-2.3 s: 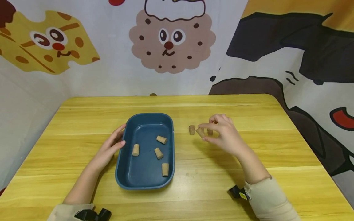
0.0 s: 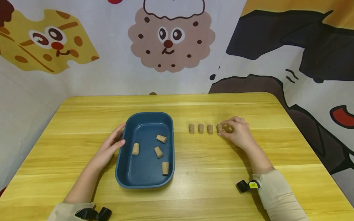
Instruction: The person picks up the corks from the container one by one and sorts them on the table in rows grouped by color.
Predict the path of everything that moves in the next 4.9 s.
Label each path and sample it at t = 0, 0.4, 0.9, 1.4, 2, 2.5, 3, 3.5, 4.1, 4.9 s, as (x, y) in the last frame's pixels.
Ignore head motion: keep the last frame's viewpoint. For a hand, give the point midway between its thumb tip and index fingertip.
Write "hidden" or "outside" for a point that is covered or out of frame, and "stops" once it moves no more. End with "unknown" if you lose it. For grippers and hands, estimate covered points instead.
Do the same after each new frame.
light tan cork: (136, 149) (136, 149) (136, 149) (136, 149) (136, 149) (136, 149) (136, 149) (136, 148) (137, 148) (142, 135)
right hand: (221, 130) (221, 129) (219, 126) (191, 131) (151, 143) (139, 147) (136, 148) (137, 148) (139, 148) (147, 136)

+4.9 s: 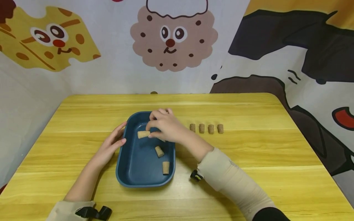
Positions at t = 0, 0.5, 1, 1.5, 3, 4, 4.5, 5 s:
light tan cork: (143, 134) (156, 128) (173, 125) (190, 128) (195, 140) (194, 141) (193, 140) hidden
right hand: (148, 135) (161, 131) (178, 128) (193, 133) (197, 146) (197, 148) (197, 141) (178, 137)

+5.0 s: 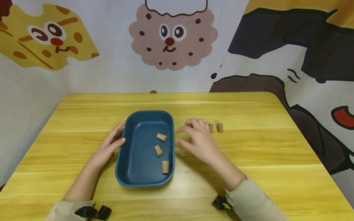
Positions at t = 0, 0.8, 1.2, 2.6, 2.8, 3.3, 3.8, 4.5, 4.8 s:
light tan cork: (159, 150) (159, 150) (159, 150) (154, 151) (151, 149) (153, 144) (170, 133) (193, 130) (200, 131)
right hand: (177, 137) (156, 146) (156, 149) (154, 151) (153, 149) (157, 145) (174, 136) (196, 135) (202, 137)

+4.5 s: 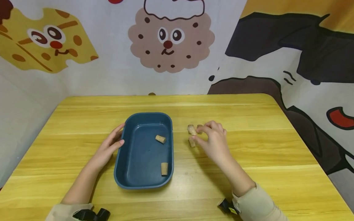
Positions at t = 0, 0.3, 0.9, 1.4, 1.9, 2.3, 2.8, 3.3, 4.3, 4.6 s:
light tan cork: (192, 131) (198, 132) (201, 139) (201, 141) stops
right hand: (195, 136) (200, 138) (203, 144) (203, 146) (203, 147) (203, 147) (203, 145) (190, 135) (158, 167) (159, 169)

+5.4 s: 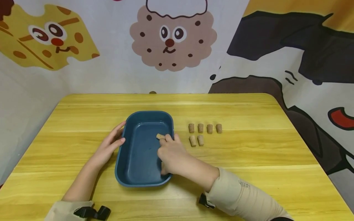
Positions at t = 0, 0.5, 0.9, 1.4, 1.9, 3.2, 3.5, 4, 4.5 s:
light tan cork: (163, 167) (162, 166) (159, 160) (169, 151) (188, 145) (212, 141) stops
right hand: (163, 170) (163, 170) (159, 161) (169, 153) (189, 147) (214, 141) stops

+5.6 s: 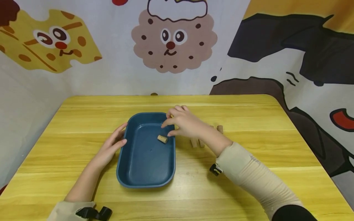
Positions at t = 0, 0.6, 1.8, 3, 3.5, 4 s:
light tan cork: (162, 139) (162, 139) (160, 139) (170, 132) (195, 131) (215, 133)
right hand: (166, 133) (160, 138) (157, 139) (174, 135) (198, 135) (219, 138)

